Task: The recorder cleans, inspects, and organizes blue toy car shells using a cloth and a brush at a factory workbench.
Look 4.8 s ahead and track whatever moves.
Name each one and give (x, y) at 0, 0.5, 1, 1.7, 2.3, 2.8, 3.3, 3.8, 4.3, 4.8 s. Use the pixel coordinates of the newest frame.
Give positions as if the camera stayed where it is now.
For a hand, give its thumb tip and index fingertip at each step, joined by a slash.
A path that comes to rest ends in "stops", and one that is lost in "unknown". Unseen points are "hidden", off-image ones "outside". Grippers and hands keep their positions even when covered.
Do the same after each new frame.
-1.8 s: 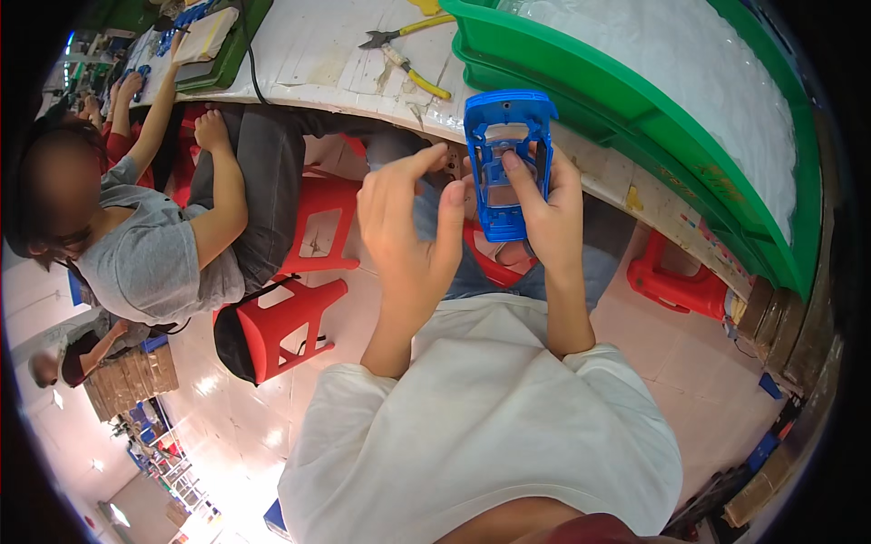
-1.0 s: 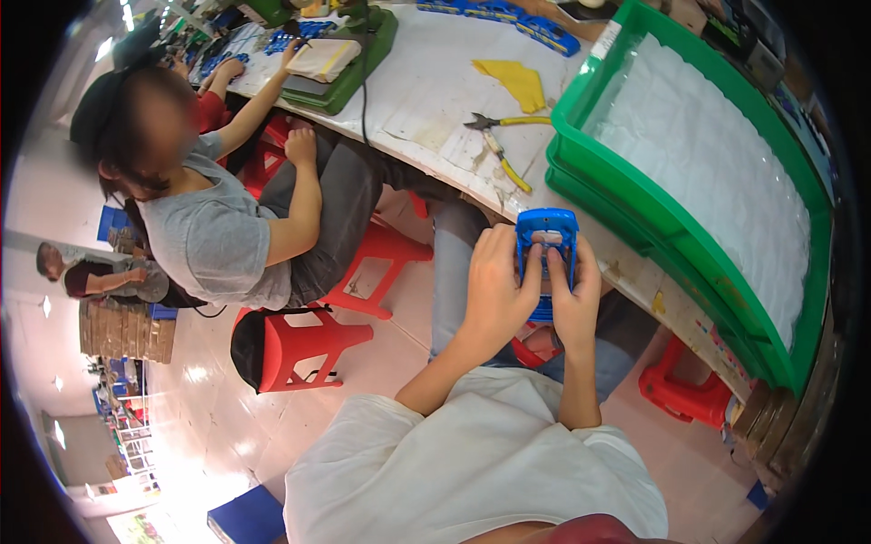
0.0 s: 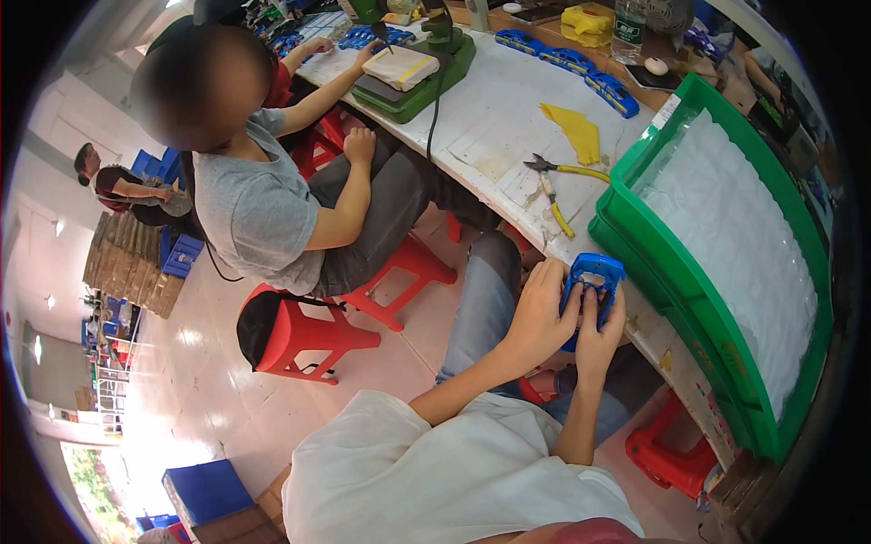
blue toy car shell: (591, 295) (581, 292) (569, 286) (570, 277) (568, 278) (556, 282) (550, 287) (560, 284) (540, 309) (519, 320)
left hand: (576, 286)/(566, 282) (574, 280)/(570, 273) (565, 280)/(547, 242) (570, 275)/(569, 257) (571, 284)/(569, 268) (565, 286)/(564, 268) (564, 290)/(562, 276) (564, 271)/(567, 264) (538, 300)/(533, 300) (512, 311)/(500, 303)
right hand: (592, 288)/(594, 278) (585, 287)/(587, 280) (573, 299)/(576, 286) (579, 288)/(580, 283) (566, 293)/(567, 277) (563, 299)/(567, 273) (558, 306)/(562, 296) (559, 298)/(564, 279) (542, 311)/(538, 302) (516, 319)/(511, 319)

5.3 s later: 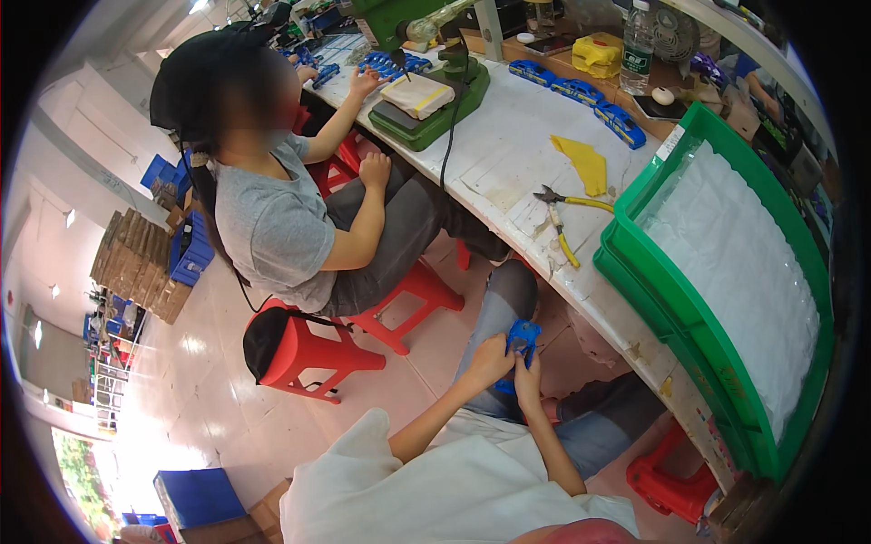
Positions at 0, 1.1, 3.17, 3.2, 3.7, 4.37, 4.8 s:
blue toy car shell: (519, 351) (519, 352) (519, 355) (522, 355) (523, 353) (510, 250) (499, 256)
left hand: (512, 345)/(503, 345) (512, 351)/(508, 350) (139, 462)/(99, 421) (140, 459)/(101, 420) (157, 463)/(93, 415) (299, 231)/(279, 211) (472, 249)/(466, 230)
right hand: (518, 350)/(518, 345) (519, 352)/(520, 344) (518, 351)/(520, 346) (520, 351)/(522, 346) (520, 348)/(522, 343) (515, 235)/(518, 240) (519, 262)/(519, 240)

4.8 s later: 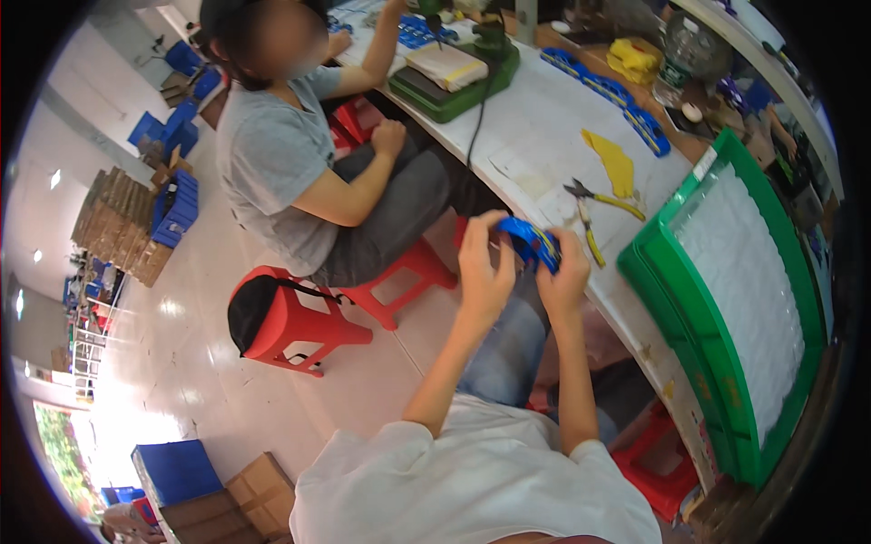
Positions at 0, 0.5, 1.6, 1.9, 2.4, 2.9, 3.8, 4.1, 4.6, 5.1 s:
blue toy car shell: (531, 245) (540, 280) (512, 317) (509, 320) (531, 248) (540, 244) (508, 247) (502, 255) (518, 286) (520, 296)
left hand: (504, 234)/(502, 214) (521, 270)/(524, 252) (513, 302)/(510, 287) (509, 305)/(502, 291) (507, 257)/(504, 230) (526, 278)/(526, 251) (504, 276)/(497, 246) (494, 281)/(489, 254) (515, 298)/(507, 283) (520, 324)/(508, 304)
right hand: (546, 252)/(551, 231) (551, 291)/(557, 268) (512, 318)/(511, 314) (511, 319)/(510, 318) (529, 243)/(517, 234) (534, 233)/(521, 228) (496, 243)/(487, 231) (490, 249)/(482, 243) (513, 286)/(503, 283) (520, 299)/(510, 294)

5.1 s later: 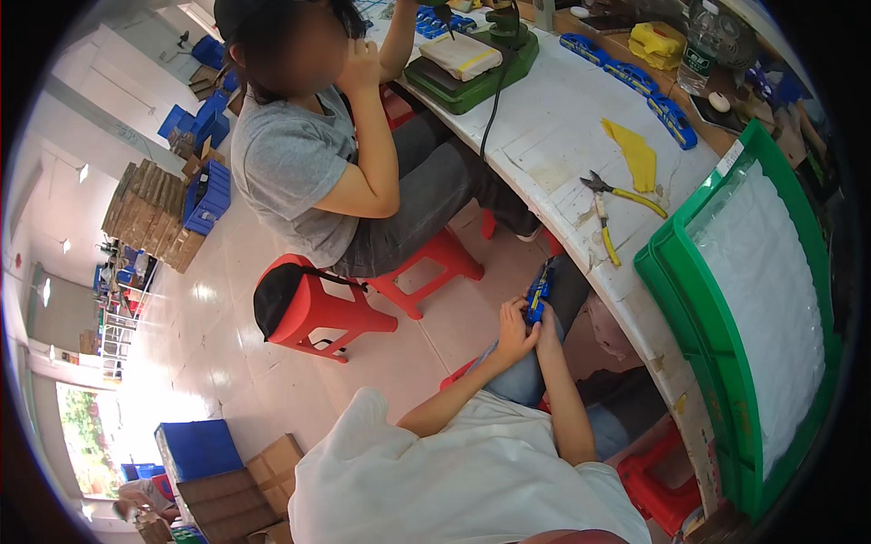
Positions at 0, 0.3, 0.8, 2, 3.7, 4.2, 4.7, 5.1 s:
right hand: (539, 296)/(529, 290) (537, 297)/(527, 293) (538, 298)/(526, 290) (547, 282)/(545, 280) stops

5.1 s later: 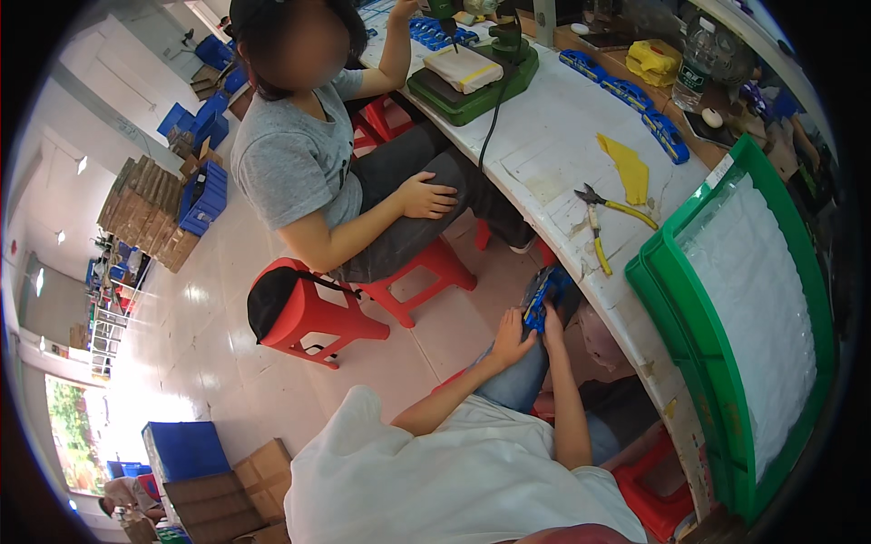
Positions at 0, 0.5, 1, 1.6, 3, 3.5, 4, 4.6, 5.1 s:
blue toy car shell: (542, 299) (542, 300) (541, 300) (536, 302) (528, 302) (532, 300) (533, 300) (525, 303) (523, 302)
right hand: (546, 294)/(542, 294) (546, 293)/(543, 291) (545, 294)/(540, 293) (539, 295)/(535, 294) (532, 294)/(529, 293) (535, 293)/(533, 292) (534, 293)/(532, 294) (528, 294)/(525, 292) (526, 293)/(522, 291)

